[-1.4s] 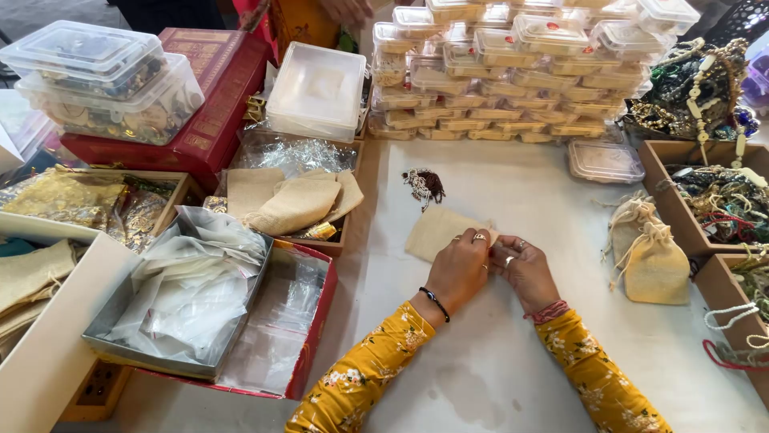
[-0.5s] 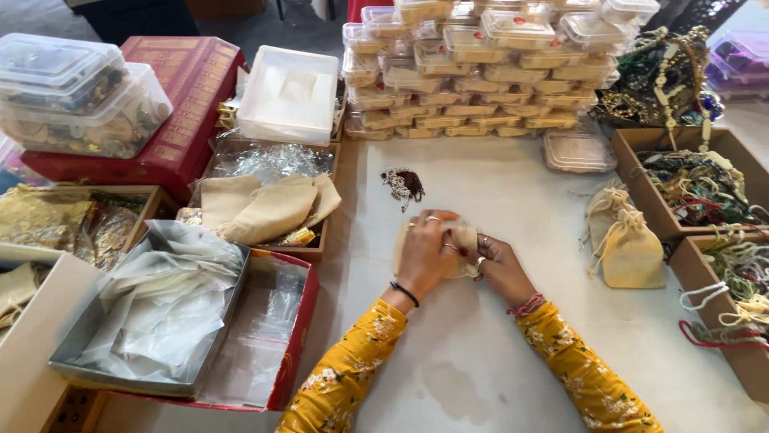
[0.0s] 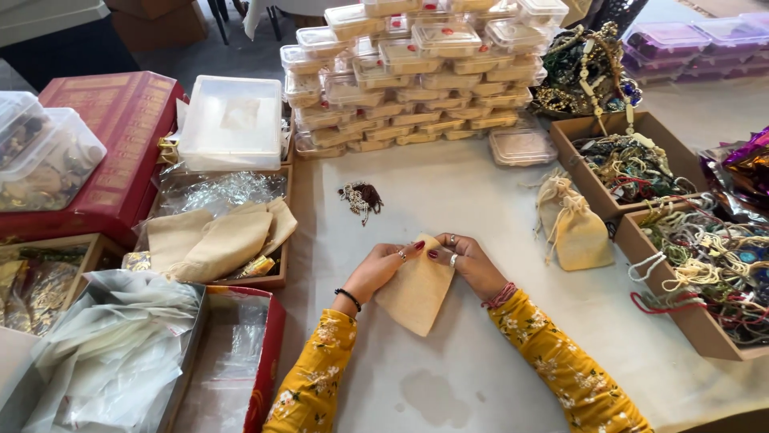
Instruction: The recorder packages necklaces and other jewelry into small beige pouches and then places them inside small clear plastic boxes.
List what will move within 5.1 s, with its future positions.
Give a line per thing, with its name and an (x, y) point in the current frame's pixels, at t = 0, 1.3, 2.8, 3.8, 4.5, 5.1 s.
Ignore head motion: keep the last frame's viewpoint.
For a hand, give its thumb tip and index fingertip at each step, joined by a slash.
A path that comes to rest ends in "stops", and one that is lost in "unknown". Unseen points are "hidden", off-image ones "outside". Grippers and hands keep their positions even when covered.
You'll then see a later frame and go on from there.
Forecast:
beige drawstring pouch: (417, 286) (414, 262) (427, 248) (589, 252) (575, 225) (606, 252)
left hand: (419, 242)/(424, 257) (374, 221)/(381, 222) (421, 253)/(408, 221) (418, 250)/(404, 222) (420, 249)/(407, 221) (371, 231)/(341, 219)
right hand: (431, 252)/(425, 252) (454, 238)/(446, 237) (440, 254)/(435, 232) (612, 239)/(624, 242) (565, 230)/(595, 197) (416, 258)/(417, 220)

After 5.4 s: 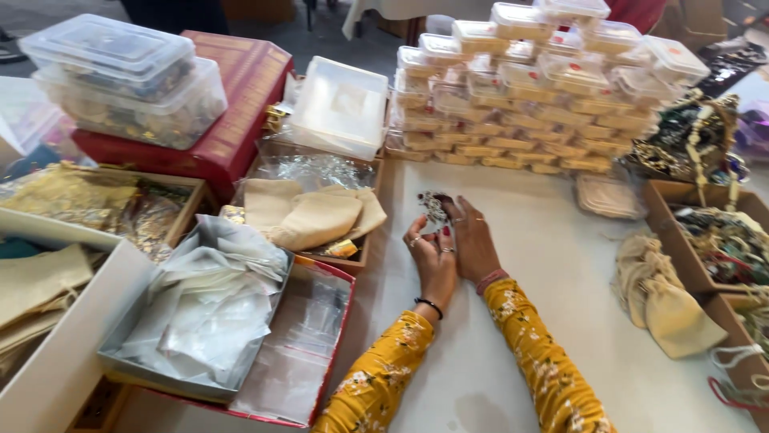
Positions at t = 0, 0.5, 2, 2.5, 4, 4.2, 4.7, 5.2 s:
small clear plastic bag: hidden hidden (428, 137) (503, 179) (498, 210) (495, 218) (481, 250) (474, 250)
left hand: (444, 235)/(422, 217) (453, 230)/(447, 209) (405, 139)/(401, 127) (467, 172)/(463, 149) (505, 192)/(487, 150) (498, 190)/(492, 152) (510, 192)/(514, 159) (504, 194)/(512, 166)
right hand: (444, 233)/(446, 204) (439, 241)/(444, 208) (444, 229)/(460, 196) (513, 205)/(502, 200) (516, 202)/(506, 190) (523, 199)/(520, 183) (507, 219)/(495, 218) (497, 222)/(487, 226)

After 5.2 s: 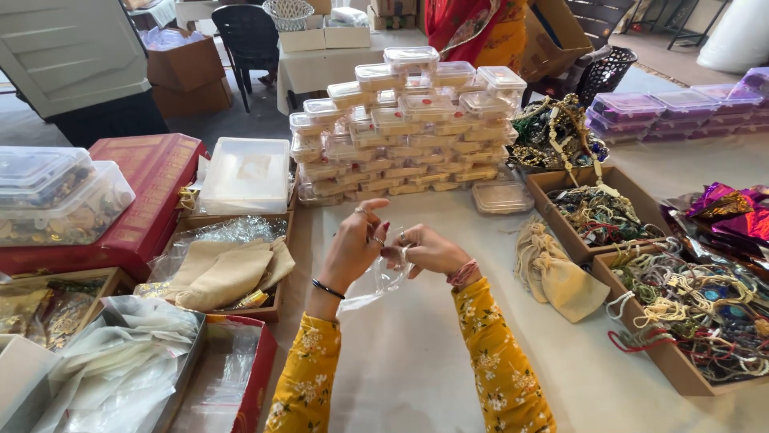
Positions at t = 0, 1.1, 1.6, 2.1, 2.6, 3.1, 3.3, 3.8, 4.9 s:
small clear plastic bag: (375, 284) (386, 266) (405, 245) (380, 236) (377, 243) (381, 242) (377, 237) (385, 242) (352, 255)
left hand: (383, 227)/(383, 201) (396, 245)/(390, 217) (419, 307)/(402, 211) (417, 281)/(394, 209) (360, 233)/(366, 222) (379, 247)/(371, 227) (384, 248)/(369, 225) (370, 243)/(377, 236) (331, 231)/(340, 215)
right hand: (392, 252)/(387, 258) (397, 287)/(393, 245) (406, 253)/(393, 243) (404, 258)/(382, 238) (401, 254)/(375, 231) (391, 253)/(378, 235) (394, 253)/(377, 231) (390, 235)/(386, 228) (403, 242)/(405, 226)

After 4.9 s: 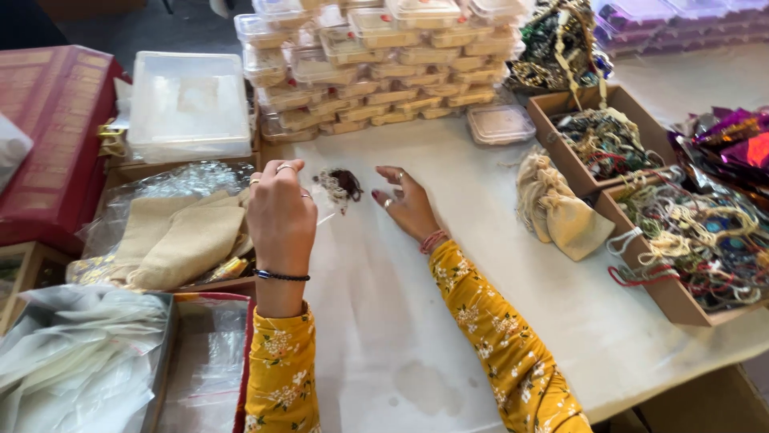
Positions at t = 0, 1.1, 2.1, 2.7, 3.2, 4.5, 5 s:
dark red and white bead necklace: (338, 186) (423, 213) (410, 233) (422, 223) (437, 217) (399, 198) (442, 204)
small clear plastic bag: (322, 216) (340, 232) (340, 232) (340, 232) (402, 201) (374, 179) (426, 212)
left hand: (292, 187)/(301, 165) (380, 238)/(383, 225) (386, 234)/(385, 198) (414, 236)/(420, 202) (366, 201)/(376, 198) (376, 207)/(383, 198) (357, 195)/(392, 196)
right hand: (376, 191)/(377, 172) (435, 215)/(421, 199) (420, 223)/(401, 216) (426, 209)/(401, 212) (442, 214)/(421, 190) (454, 192)/(449, 172) (450, 199)/(444, 197)

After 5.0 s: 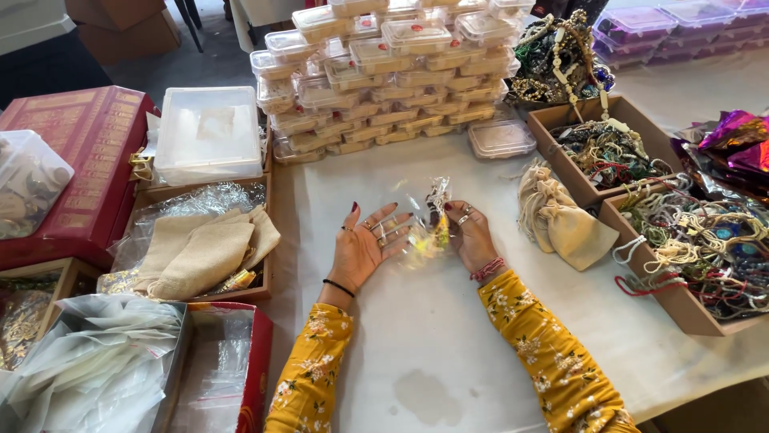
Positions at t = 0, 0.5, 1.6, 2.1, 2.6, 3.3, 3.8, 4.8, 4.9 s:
dark red and white bead necklace: (437, 212) (410, 228) (405, 230) (406, 219) (409, 231) (404, 230) (405, 227) (404, 217) (396, 227)
small clear plastic bag: (424, 220) (390, 224) (403, 202) (412, 185) (423, 201) (407, 214) (405, 209) (409, 200) (402, 213)
left hand: (360, 205)/(393, 206) (384, 221)/(396, 214) (383, 213)/(395, 208) (390, 212)/(397, 205) (390, 217)/(399, 209) (387, 220)/(395, 215) (373, 213)/(385, 215) (380, 214)/(381, 187) (378, 213)/(378, 191)
right hand: (451, 209)/(446, 208) (444, 212)/(429, 211) (443, 216)/(439, 210) (450, 210)/(432, 208) (439, 220)/(424, 216) (432, 222)/(421, 218) (442, 217)/(431, 222) (440, 219)/(439, 190) (438, 219)/(435, 197)

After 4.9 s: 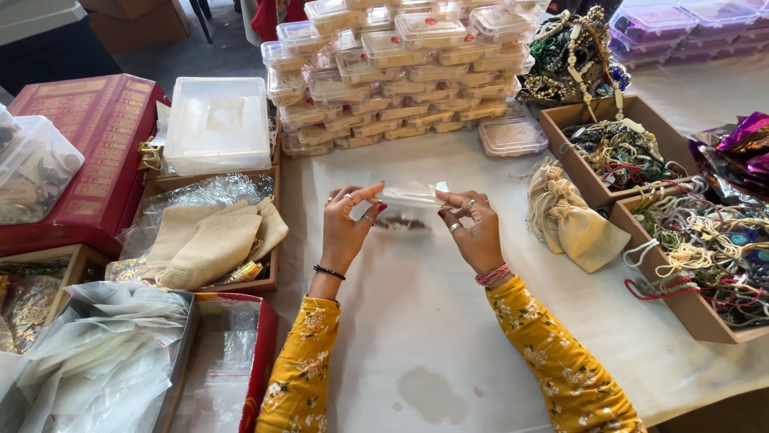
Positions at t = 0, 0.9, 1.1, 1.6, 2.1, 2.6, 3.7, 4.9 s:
dark red and white bead necklace: (400, 221) (405, 234) (407, 234) (405, 233) (404, 224) (404, 224) (420, 230) (402, 236)
small clear plastic bag: (406, 207) (407, 223) (410, 221) (408, 220) (406, 213) (405, 217) (421, 225) (402, 231)
left hand: (382, 207)/(382, 185) (375, 204)/(379, 213) (376, 203)/(377, 203) (375, 221)/(374, 212) (369, 215)/(378, 210) (373, 214)/(377, 201) (400, 220)/(398, 212) (392, 221)/(401, 205)
right hand: (442, 214)/(440, 192) (440, 216)/(446, 193) (441, 218)/(458, 197) (442, 225)/(435, 210) (440, 221)/(431, 212) (444, 222)/(433, 206) (447, 220)/(443, 215) (406, 253)/(402, 244)

